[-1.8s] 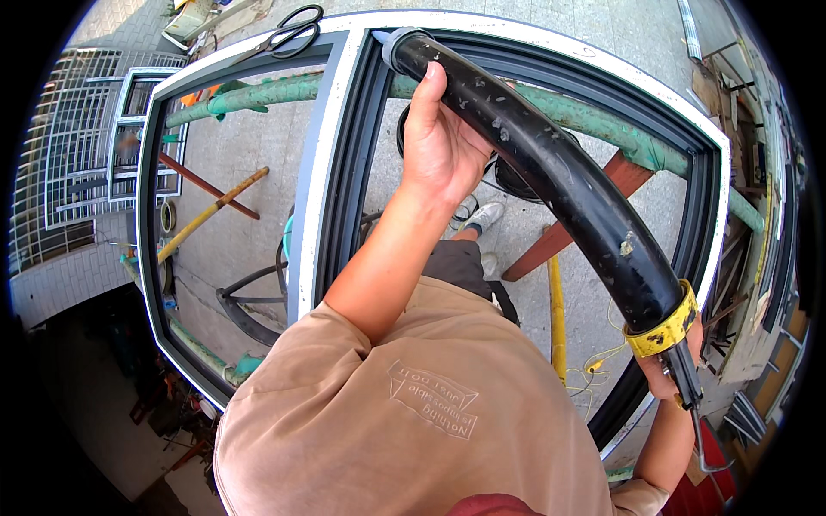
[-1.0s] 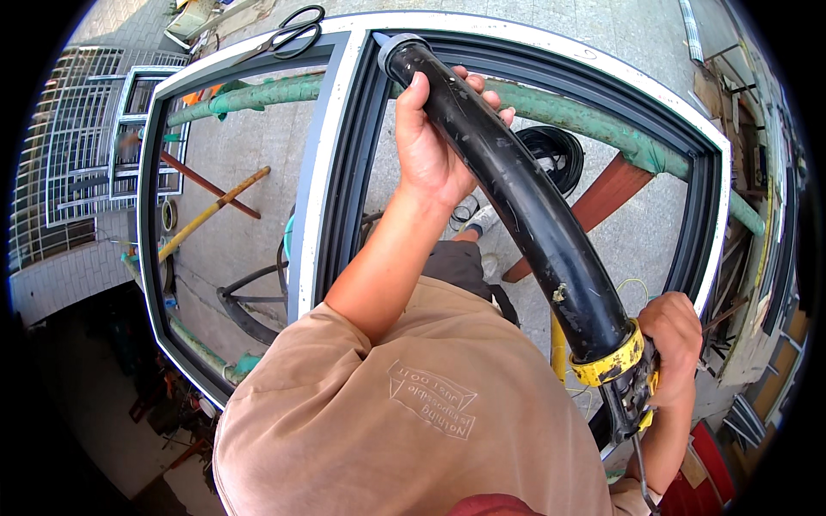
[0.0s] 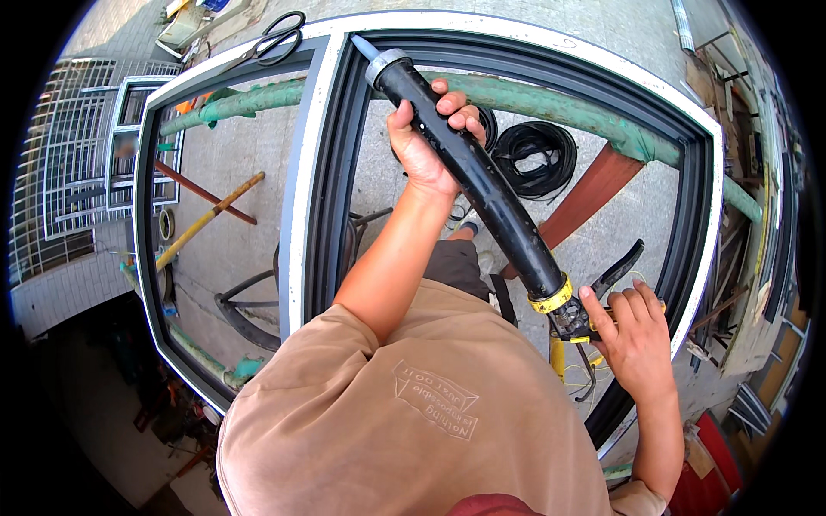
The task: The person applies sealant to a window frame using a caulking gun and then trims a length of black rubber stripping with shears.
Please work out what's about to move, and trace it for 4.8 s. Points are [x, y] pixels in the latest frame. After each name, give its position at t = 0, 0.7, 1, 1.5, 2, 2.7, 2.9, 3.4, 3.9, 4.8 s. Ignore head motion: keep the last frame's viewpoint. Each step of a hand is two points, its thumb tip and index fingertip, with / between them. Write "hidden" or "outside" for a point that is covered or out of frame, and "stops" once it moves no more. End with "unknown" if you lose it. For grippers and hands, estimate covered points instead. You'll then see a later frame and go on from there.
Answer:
black and yellow caulking gun: [484, 191] [482, 182] [507, 181] [506, 221] [561, 256] [490, 441] [512, 421] [462, 324] [406, 233] [351, 318]
left hand: [395, 105]/[433, 90] [407, 121]/[435, 95] [407, 124]/[434, 97] [425, 160]/[461, 139] [459, 68]/[522, 61] [419, 178]/[471, 181] [465, 179]/[500, 195] [445, 215]/[464, 223] [411, 233]/[427, 229] [279, 463]/[268, 459]
right hand: [609, 325]/[586, 287] [598, 312]/[573, 275] [622, 314]/[599, 272] [600, 350]/[585, 314] [610, 342]/[604, 307] [655, 387]/[657, 370] [660, 404]/[658, 387] [606, 340]/[581, 310] [473, 227]/[473, 210] [387, 309]/[390, 300]

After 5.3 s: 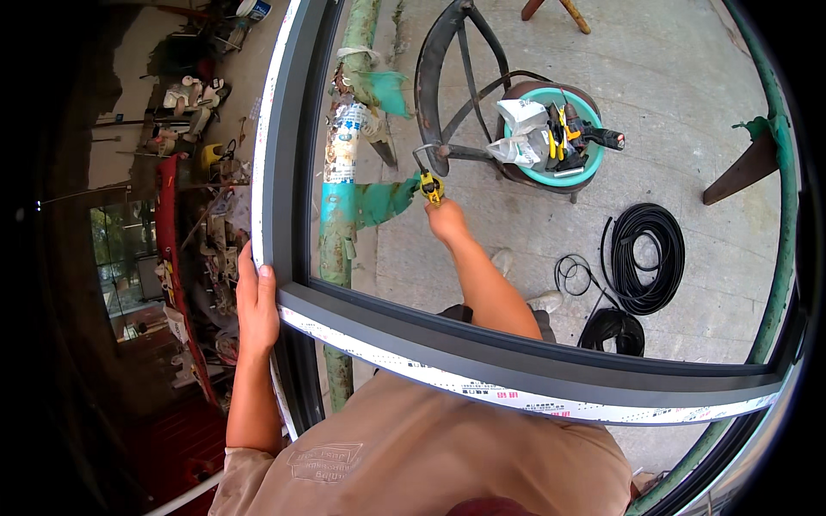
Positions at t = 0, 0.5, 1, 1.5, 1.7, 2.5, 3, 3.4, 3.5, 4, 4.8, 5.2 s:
black and yellow caulking gun: [431, 188] [456, 178] [465, 171] [460, 174] [461, 175] stops
left hand: [262, 266]/[254, 241] [260, 269]/[250, 242] [259, 268]/[250, 241] [257, 268]/[251, 240] [257, 268]/[252, 240] [237, 241]/[274, 221] [231, 228]/[273, 211] [229, 212]/[266, 197] [227, 209]/[262, 194] [222, 216]/[260, 204] [221, 207]/[254, 204] [202, 212]/[227, 198]
right hand: [425, 206]/[433, 209] [441, 187]/[446, 192] [449, 184]/[459, 185] [452, 197]/[466, 191] [460, 209]/[474, 199] [581, 334]/[592, 323] [597, 352]/[606, 343] [600, 359]/[611, 350] [601, 360]/[611, 351] [611, 368]/[615, 362] [598, 373]/[596, 375] [583, 375]/[581, 377]

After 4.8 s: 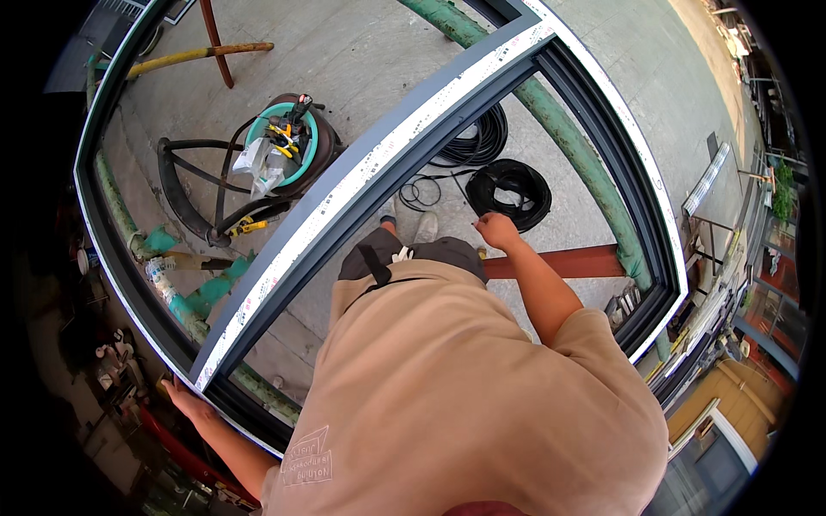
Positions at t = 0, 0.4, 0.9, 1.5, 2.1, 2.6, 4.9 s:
black rubber sealing strip: [475, 137] [475, 137] [475, 137] [475, 137] [475, 137] [475, 137] [515, 213]
left hand: [162, 380]/[178, 364] [154, 390]/[162, 373] [158, 273]/[146, 250] [442, 277]/[450, 262] [444, 238]/[439, 230] [410, 202]/[404, 199] [464, 283]/[470, 289]
right hand: [474, 224]/[480, 226] [476, 238]/[482, 241] [481, 243]/[485, 249] [486, 238]/[484, 239] [560, 288]/[566, 288] [573, 280]/[568, 265] unknown

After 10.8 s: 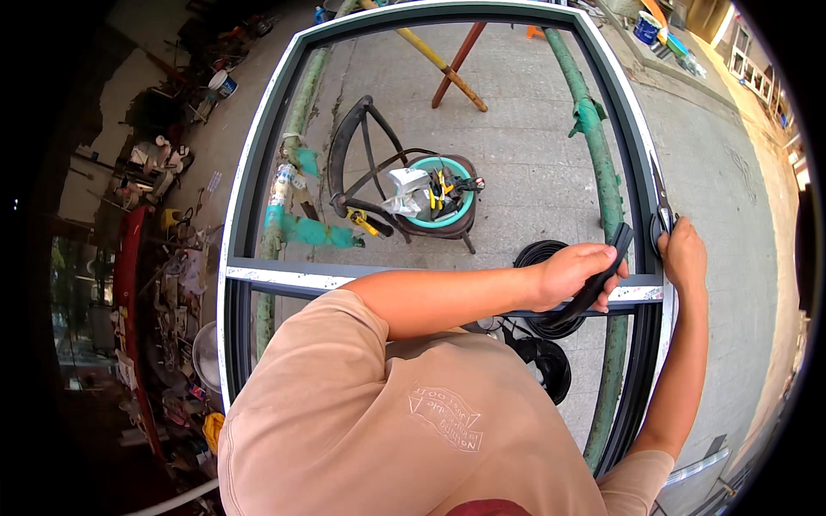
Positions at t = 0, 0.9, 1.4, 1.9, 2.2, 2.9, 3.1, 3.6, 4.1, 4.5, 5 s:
black-handled metal shears: [663, 213] [697, 343] [674, 382] [672, 374] [672, 372] [686, 395] [684, 396] [676, 392] [670, 399] [672, 393] [685, 396]
black rubber sealing strip: [601, 271] [675, 298] [687, 340] [681, 338] [682, 335] [678, 346] [678, 343] [670, 349] stops
left hand: [611, 249]/[622, 275] [678, 310]/[694, 287] [683, 350]/[707, 322] [675, 346]/[696, 327] [676, 344]/[696, 327] [681, 349]/[682, 354] [684, 338]/[682, 356] [682, 339]/[657, 357] [679, 345]/[661, 372] [677, 337]/[663, 363] [681, 342]/[669, 364]
right hand: [668, 236]/[679, 234] [676, 344]/[679, 343] [637, 385]/[655, 401] [631, 381]/[653, 403] [629, 382]/[653, 404] [658, 398]/[666, 413] [651, 404]/[671, 421] [642, 407]/[672, 418] [631, 421]/[664, 431] [634, 419]/[665, 430] [649, 410]/[667, 429]

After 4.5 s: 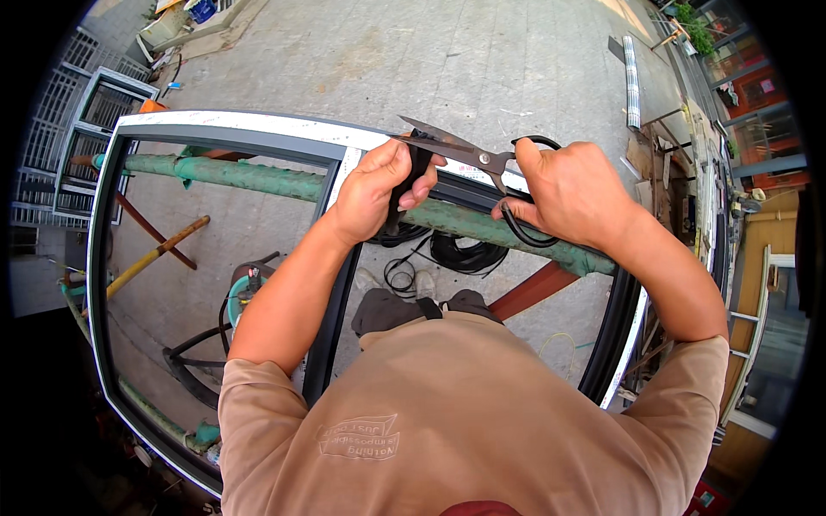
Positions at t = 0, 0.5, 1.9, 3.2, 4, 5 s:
black-handled metal shears: [487, 160] [502, 135] [489, 153] [491, 196] [489, 204] [484, 204]
black rubber sealing strip: [416, 164] [424, 154] [429, 158] [426, 165] [433, 170] [434, 164]
left hand: [406, 143]/[441, 163] [414, 139]/[449, 152] [424, 145]/[452, 157] [440, 177]/[443, 145] [447, 179]/[449, 143] [445, 173]/[444, 159]
right hand: [506, 215]/[541, 172] [504, 190]/[544, 163] [513, 194]/[543, 167] [472, 254]/[515, 231] [486, 260]/[533, 235] [490, 250]/[525, 237]

